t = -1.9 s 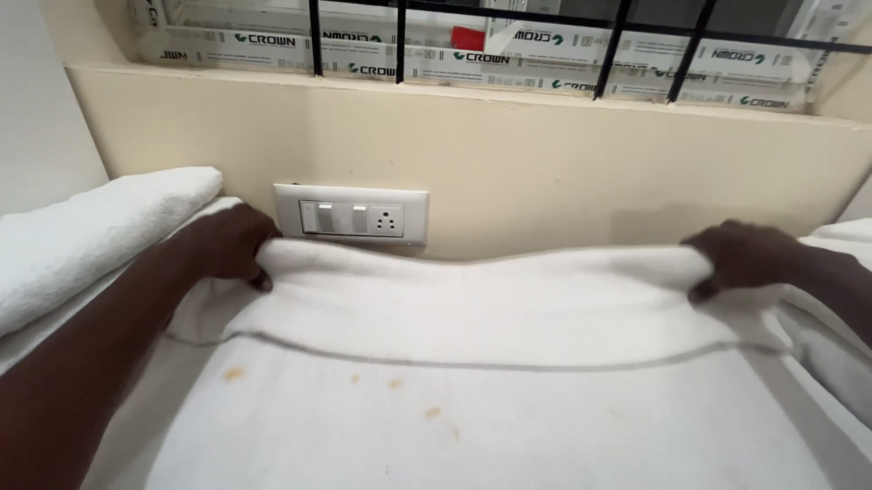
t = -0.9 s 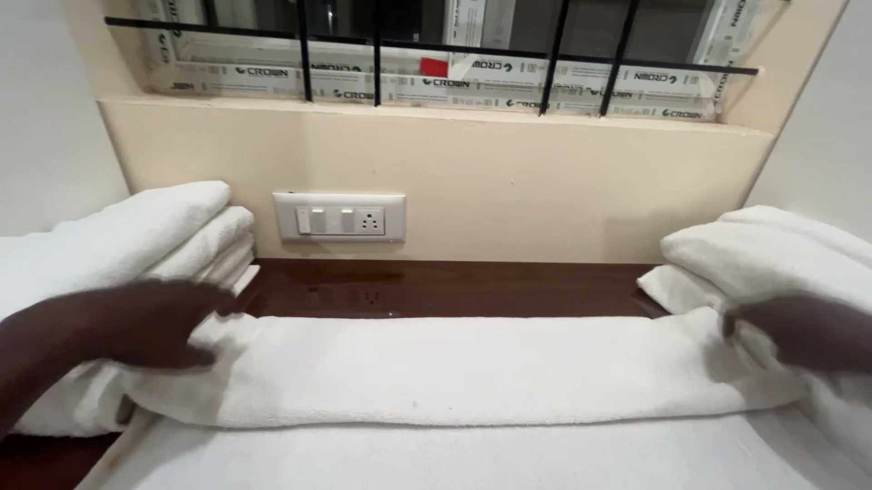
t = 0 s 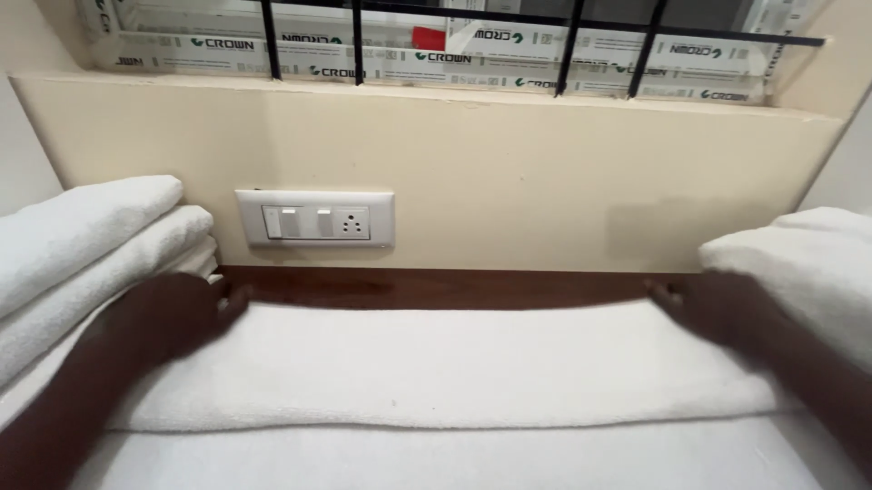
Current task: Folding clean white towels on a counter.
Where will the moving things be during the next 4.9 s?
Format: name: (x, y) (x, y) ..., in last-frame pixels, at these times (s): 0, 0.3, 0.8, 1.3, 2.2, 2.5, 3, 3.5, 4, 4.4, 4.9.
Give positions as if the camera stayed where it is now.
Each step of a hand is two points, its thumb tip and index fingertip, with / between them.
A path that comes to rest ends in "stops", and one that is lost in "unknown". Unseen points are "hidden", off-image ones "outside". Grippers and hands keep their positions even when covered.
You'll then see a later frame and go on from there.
white towel with small orange stains: (450, 406) (457, 432) outside stops
left hand: (233, 295)/(204, 304) (262, 305)/(265, 294) (392, 351)/(373, 303) (218, 346)/(199, 303) (404, 398)/(405, 351) (438, 440)/(434, 412) (429, 430)/(417, 419) (418, 425)/(416, 420) (421, 426)/(424, 415) (425, 433)/(415, 424) (405, 412)/(393, 418)
right hand: (653, 291)/(674, 304) (634, 307)/(624, 283) (429, 368)/(435, 325) (602, 343)/(604, 308) (603, 365)/(601, 320) (596, 384)/(587, 340) (592, 387)/(583, 341) stops

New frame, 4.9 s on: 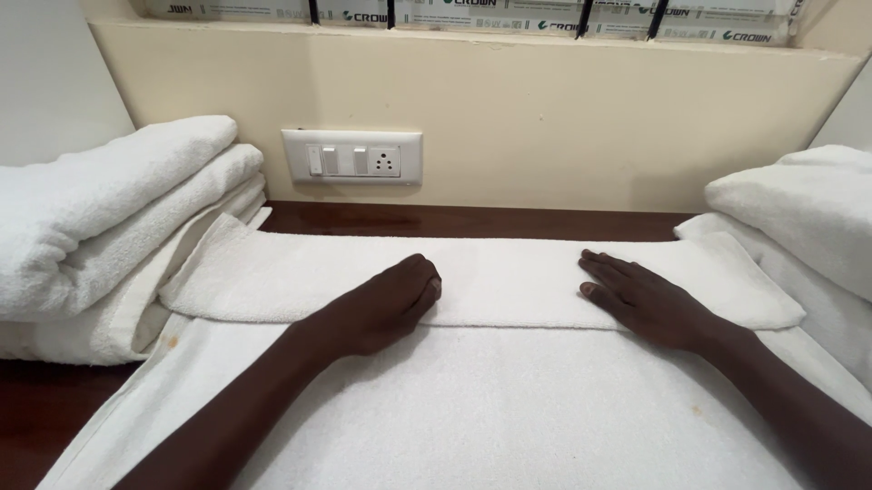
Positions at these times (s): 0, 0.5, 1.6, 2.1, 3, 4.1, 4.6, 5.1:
white towel with small orange stains: (477, 361) (477, 361) (477, 361) (477, 361) (477, 361) (477, 361) (474, 317) (469, 310)
left hand: (434, 294)/(424, 302) (428, 346)/(415, 335) (361, 279)/(350, 236) (325, 273)/(300, 237) (287, 259)/(247, 222) (314, 270)/(294, 235) (232, 250)/(274, 207) (232, 232)/(255, 191)
right hand: (591, 293)/(586, 260) (589, 290)/(585, 256) (541, 278)/(542, 246) (687, 290)/(664, 263) (676, 271)/(671, 250) (711, 296)/(686, 265) (704, 289)/(675, 236) (694, 250)/(696, 223)

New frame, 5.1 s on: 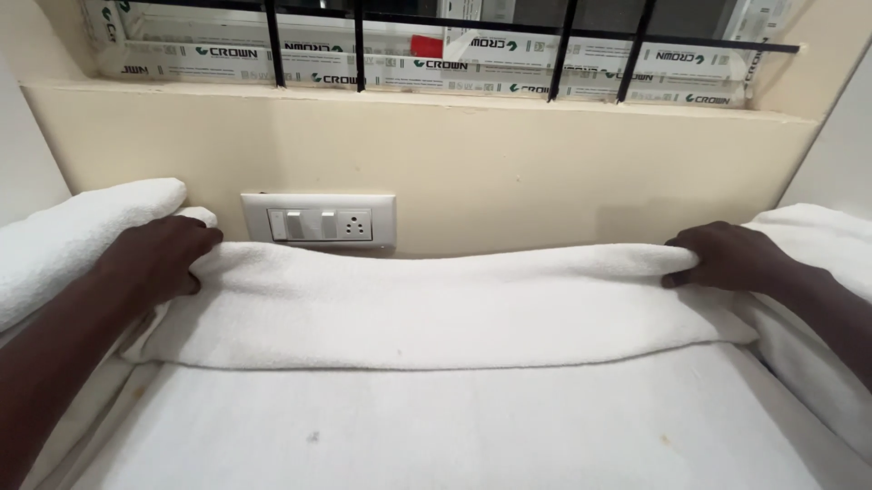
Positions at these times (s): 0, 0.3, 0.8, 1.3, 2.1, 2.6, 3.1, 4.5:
white towel with small orange stains: (443, 374) (456, 407) (479, 474) (470, 464) (449, 386) (455, 400) stops
left hand: (187, 293)/(214, 247) (132, 318)/(149, 283) outside/(39, 420) (193, 368)/(193, 332) (226, 304)/(246, 279) (400, 310)/(391, 276) (303, 314)/(281, 277) (380, 349)/(370, 301)
right hand: (673, 290)/(672, 261) (753, 303)/(747, 285) (857, 429)/(818, 368) (703, 308)/(693, 305) (632, 265)/(653, 281) (471, 301)/(479, 278) (603, 301)/(608, 288) (648, 314)/(644, 284)

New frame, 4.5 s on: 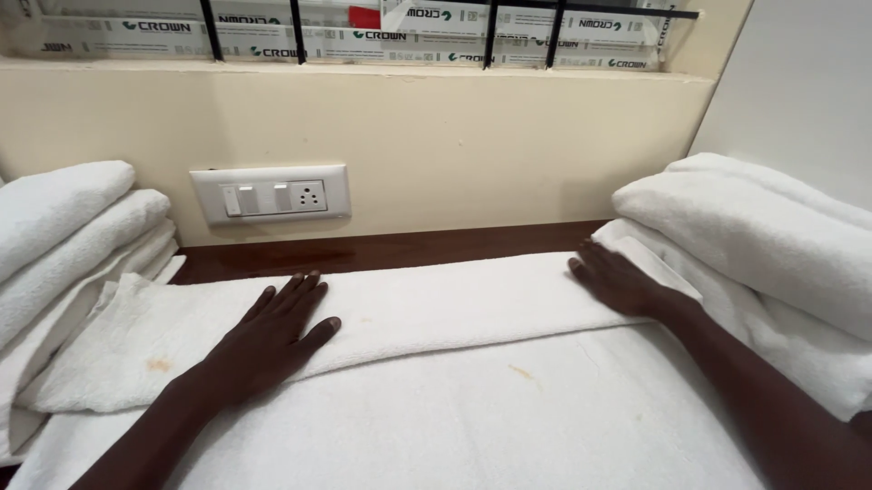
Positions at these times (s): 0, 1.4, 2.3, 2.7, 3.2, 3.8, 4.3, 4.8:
left hand: (330, 327)/(318, 284) (302, 315)/(289, 280) (115, 317)/(111, 287) (113, 317)/(104, 312) (102, 293)/(87, 272) (276, 324)/(249, 277) (218, 314)/(190, 279) (305, 308)/(278, 270)
right hand: (575, 276)/(573, 250) (543, 246)/(557, 236) (546, 278)/(543, 256) (536, 277)/(541, 252) (553, 282)/(533, 264) (471, 306)/(467, 268) (587, 275)/(582, 244) (513, 286)/(509, 260)

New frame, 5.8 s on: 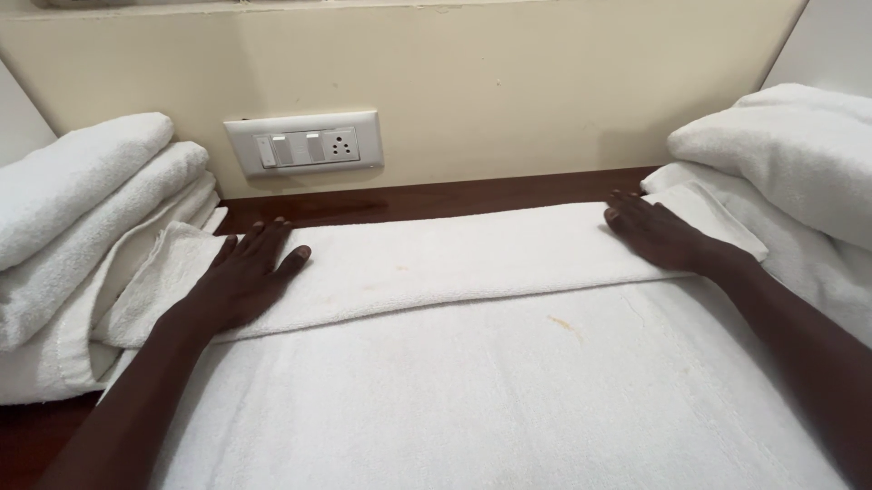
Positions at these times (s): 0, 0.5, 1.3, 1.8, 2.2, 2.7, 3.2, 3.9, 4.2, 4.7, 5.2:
white towel with small orange stains: (456, 343) (456, 343) (461, 292) (477, 276) (476, 309) (491, 327) (467, 305) (466, 306) (464, 317) stops
left hand: (302, 261)/(283, 222) (270, 241)/(251, 218) (245, 248)/(244, 204) (233, 218)/(245, 183) (169, 274)/(193, 233) (187, 310)/(205, 269) (269, 222)/(249, 231) (288, 222)/(261, 202) (415, 250)/(393, 216) (383, 262)/(352, 219) (303, 264)/(276, 229)
right hand: (615, 224)/(614, 199) (642, 227)/(628, 201) (660, 196)/(644, 163) (680, 179)/(679, 154) (731, 255)/(732, 219) (715, 212)/(699, 192) (620, 187)/(649, 197) (606, 193)/(621, 183) (494, 217)/(489, 201) (485, 245)/(492, 211) (620, 224)/(618, 198)

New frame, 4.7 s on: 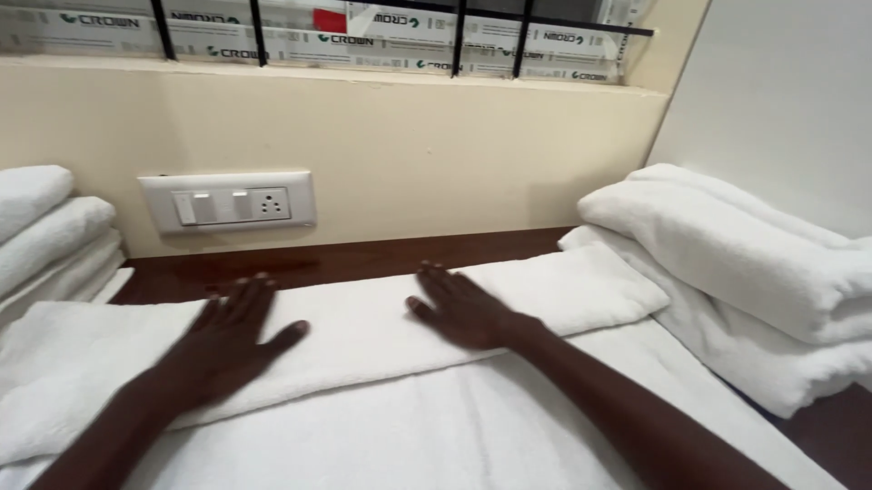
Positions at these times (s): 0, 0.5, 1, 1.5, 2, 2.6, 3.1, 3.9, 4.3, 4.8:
left hand: (300, 331)/(266, 283) (204, 336)/(173, 295) (181, 335)/(154, 305) (184, 335)/(159, 304) (205, 334)/(174, 312) (162, 321)/(140, 285) (277, 320)/(248, 291) (166, 332)/(128, 299) (160, 334)/(134, 296) (193, 334)/(168, 300)
right hand: (413, 309)/(421, 271) (545, 282)/(542, 256) (592, 252)/(599, 237) (603, 241)/(607, 238) (499, 276)/(505, 258) (510, 284)/(499, 260) (351, 305)/(356, 276) (548, 284)/(534, 262) (549, 285)/(538, 264) (494, 290)/(489, 267)

